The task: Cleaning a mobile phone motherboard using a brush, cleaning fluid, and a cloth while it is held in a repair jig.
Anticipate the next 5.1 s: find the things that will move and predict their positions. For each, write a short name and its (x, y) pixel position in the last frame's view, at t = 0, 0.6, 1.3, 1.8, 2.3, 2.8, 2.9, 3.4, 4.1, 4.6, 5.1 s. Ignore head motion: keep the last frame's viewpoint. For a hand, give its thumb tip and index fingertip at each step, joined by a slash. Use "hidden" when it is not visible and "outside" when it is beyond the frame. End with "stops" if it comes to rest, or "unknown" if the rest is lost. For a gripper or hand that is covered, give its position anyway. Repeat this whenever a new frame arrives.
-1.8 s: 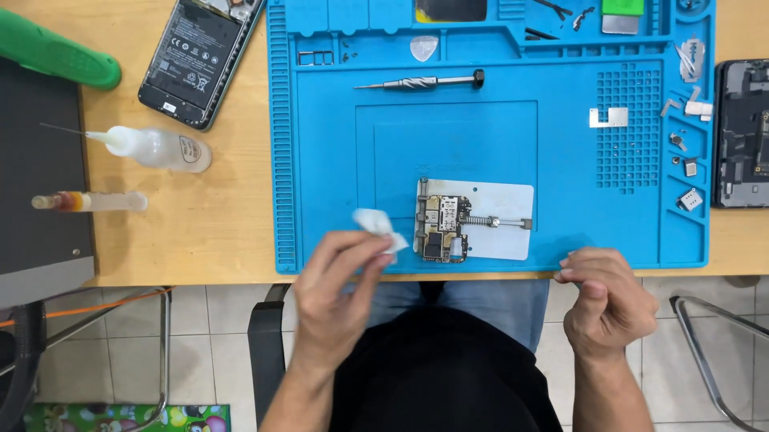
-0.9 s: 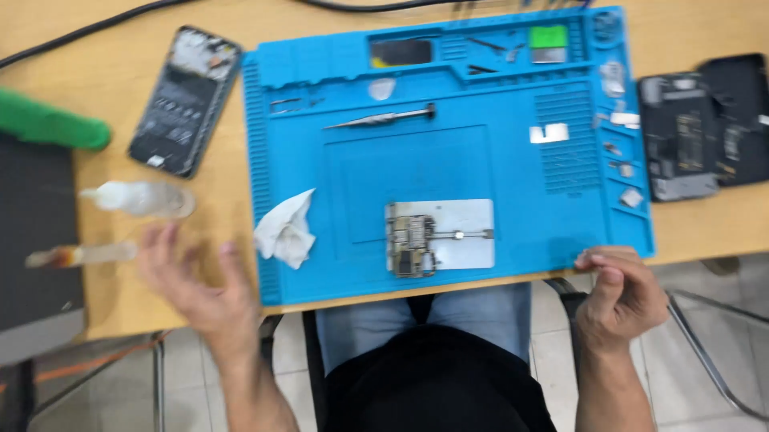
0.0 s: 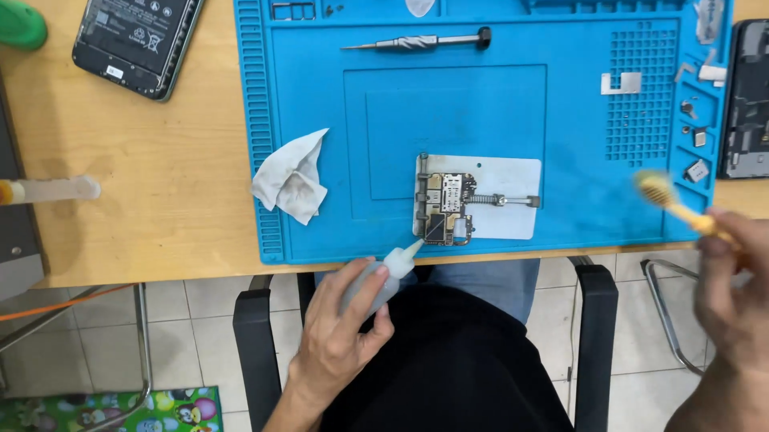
needle-tip plastic squeeze bottle: (373, 286) (360, 291) (341, 292) (380, 274) (361, 279) (340, 299) (348, 308) (357, 300) (315, 287) (293, 232) (292, 232)
yellow toothbrush: (697, 221) (549, 237) (530, 223) (523, 231) (526, 229) (531, 242) (528, 238) (544, 233) (514, 240) (505, 239) (502, 236)
left hand: (381, 299)/(381, 271) (370, 306)/(362, 266) (354, 308)/(340, 265) (395, 300)/(376, 244) (377, 300)/(350, 248) (353, 313)/(336, 269) (355, 321)/(342, 280) (359, 314)/(357, 275) (324, 304)/(310, 261) (309, 250)/(272, 208) (307, 249)/(268, 208)
right hand: (680, 244)/(678, 217) (576, 250)/(563, 221) (554, 237)/(544, 212) (554, 243)/(542, 223) (549, 238)/(535, 215) (547, 250)/(538, 229) (554, 247)/(549, 225) (561, 234)/(555, 216) (543, 243)/(531, 224) (531, 244)/(524, 229) (525, 240)/(518, 221)

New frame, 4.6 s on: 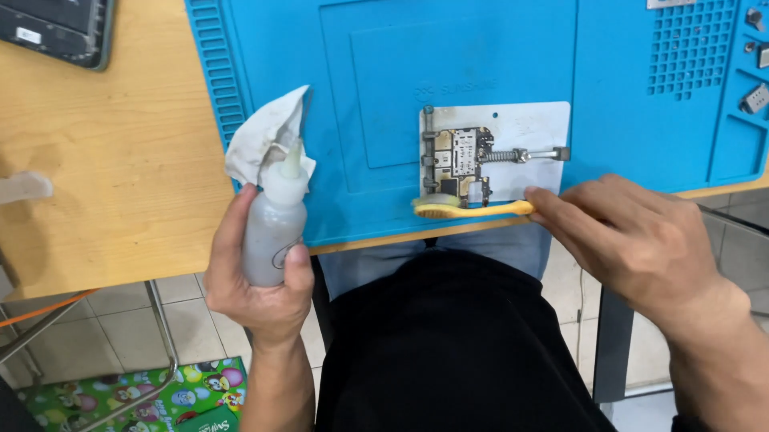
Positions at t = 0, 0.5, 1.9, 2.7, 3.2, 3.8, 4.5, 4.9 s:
needle-tip plastic squeeze bottle: (275, 230) (275, 230) (373, 289) (354, 304) (358, 298) (376, 284) (277, 234) (272, 221)
yellow toothbrush: (519, 208) (516, 204) (543, 213) (475, 242) (488, 240) (596, 194) (550, 177) (526, 191)
left hand: (299, 245)/(251, 201) (296, 244)/(246, 200) (381, 294)/(364, 255) (365, 307)/(343, 265) (368, 304)/(348, 262) (380, 290)/(369, 246) (294, 247)/(250, 200) (290, 237)/(240, 190)
right hand: (550, 210)/(541, 194) (542, 206)/(533, 186) (586, 258)/(559, 208) (495, 286)/(477, 246) (509, 274)/(498, 242) (612, 220)/(596, 173) (593, 185)/(543, 155) (570, 194)/(526, 170)

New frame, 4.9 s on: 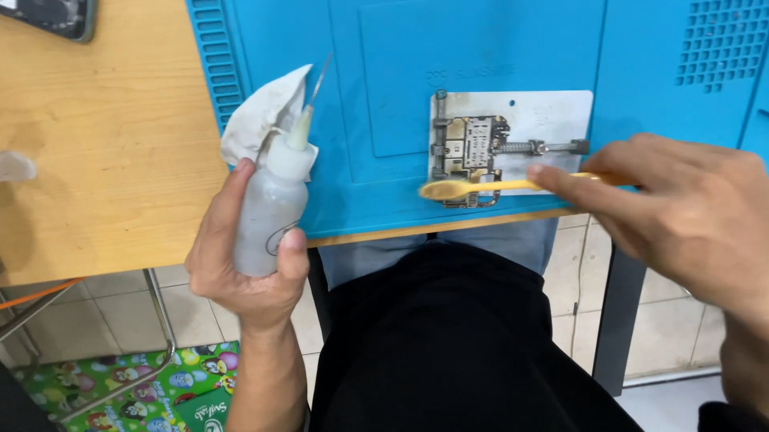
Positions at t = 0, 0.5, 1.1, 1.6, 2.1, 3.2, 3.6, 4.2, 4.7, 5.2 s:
needle-tip plastic squeeze bottle: (272, 210) (275, 213) (278, 219) (372, 287) (358, 300) (243, 238) (240, 224) (240, 217) (240, 216) (247, 220)
yellow toothbrush: (541, 184) (531, 185) (585, 185) (672, 117) (535, 127) (492, 119) (509, 74) (502, 80) (486, 108) (480, 136)
left hand: (291, 228)/(238, 175) (296, 231)/(253, 175) (299, 231)/(260, 174) (379, 298)/(362, 253) (369, 306)/(346, 259) (276, 248)/(195, 225) (276, 236)/(197, 213) (279, 232)/(198, 207) (279, 233)/(200, 206) (283, 230)/(205, 203)
right hand: (587, 188)/(542, 161) (578, 180)/(535, 163) (595, 185)/(557, 172) (712, 125)/(679, 94) (564, 111)/(548, 84) (520, 79)/(497, 48) (528, 71)/(511, 35) (515, 98)/(511, 83) (502, 90)/(510, 74) (506, 81)/(512, 67)

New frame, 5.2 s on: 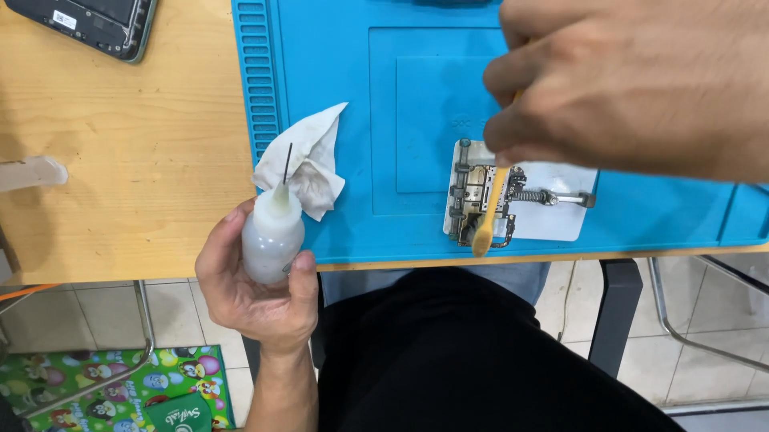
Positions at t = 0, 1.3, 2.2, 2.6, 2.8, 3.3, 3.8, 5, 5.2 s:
needle-tip plastic squeeze bottle: (273, 238) (270, 236) (268, 238) (253, 242) (256, 239) (266, 233) (265, 231) (252, 238) (253, 236)
yellow toothbrush: (500, 175) (511, 170) (572, 230) (572, 217) (574, 230) (553, 221) (597, 204) (565, 237) (574, 234)
left hand: (307, 250)/(234, 218) (301, 252)/(227, 216) (302, 259)/(231, 214) (293, 263)/(222, 218) (294, 265)/(223, 218) (295, 264)/(227, 219) (296, 261)/(227, 215) (287, 265)/(219, 218) (289, 262)/(221, 216)
right hand: (531, 129)/(537, 115) (540, 130)/(534, 105) (578, 218)/(584, 220) (576, 210)/(578, 209) (580, 223)/(577, 217) (577, 225)/(579, 209) (611, 206)/(617, 196) (565, 232)/(585, 227) (569, 232)/(589, 228)

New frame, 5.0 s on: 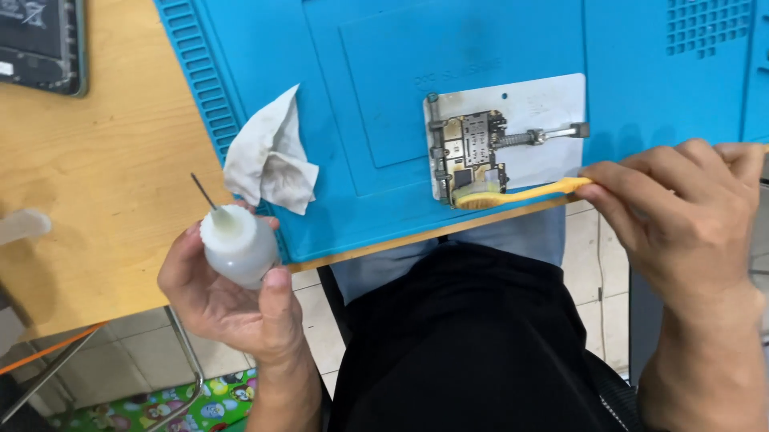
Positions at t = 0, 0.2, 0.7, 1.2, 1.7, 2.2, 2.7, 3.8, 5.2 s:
white cleaning cloth: (272, 156) (272, 156) (272, 156) (272, 156) (272, 156) (272, 156) (272, 156) (272, 156) (426, 201)
needle-tip plastic squeeze bottle: (240, 247) (240, 245) (250, 243) (248, 240) (240, 245) (241, 234) (242, 250) outside outside
yellow toothbrush: (568, 185) (576, 179) (571, 174) (550, 160) (590, 149) (556, 189) (572, 183) (742, 168) (675, 99)
left hand: (280, 268)/(204, 234) (281, 264)/(206, 231) (283, 267)/(209, 233) (281, 268)/(209, 234) (275, 265)/(201, 230) (278, 264)/(201, 223) (278, 273)/(199, 230) (18, 115)/outside (415, 218)/(429, 204)
right hand: (566, 179)/(587, 170) (570, 178)/(592, 170) (576, 175)/(585, 161) (580, 150)/(589, 135) (584, 167)/(600, 152) (580, 181)/(601, 170) (594, 164)/(618, 156) (747, 182)/(738, 166) (681, 121)/(679, 99)

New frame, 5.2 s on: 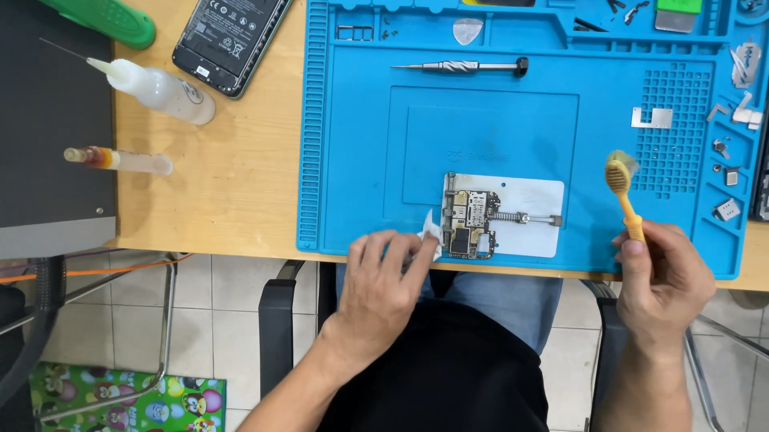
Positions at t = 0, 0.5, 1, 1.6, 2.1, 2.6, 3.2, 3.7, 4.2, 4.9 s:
white cleaning cloth: (429, 234) (437, 232) (434, 226) (464, 236) (462, 237) (464, 248) (453, 251) (463, 255) (462, 234) (381, 223)
left hand: (417, 247)/(430, 238) (425, 243)/(433, 232) (407, 235)/(427, 227) (438, 250)/(470, 239) (428, 258)/(467, 234) (434, 261)/(470, 248) (428, 262)/(449, 252) (440, 266)/(465, 251) (446, 251)/(453, 248) (356, 239)/(370, 220)

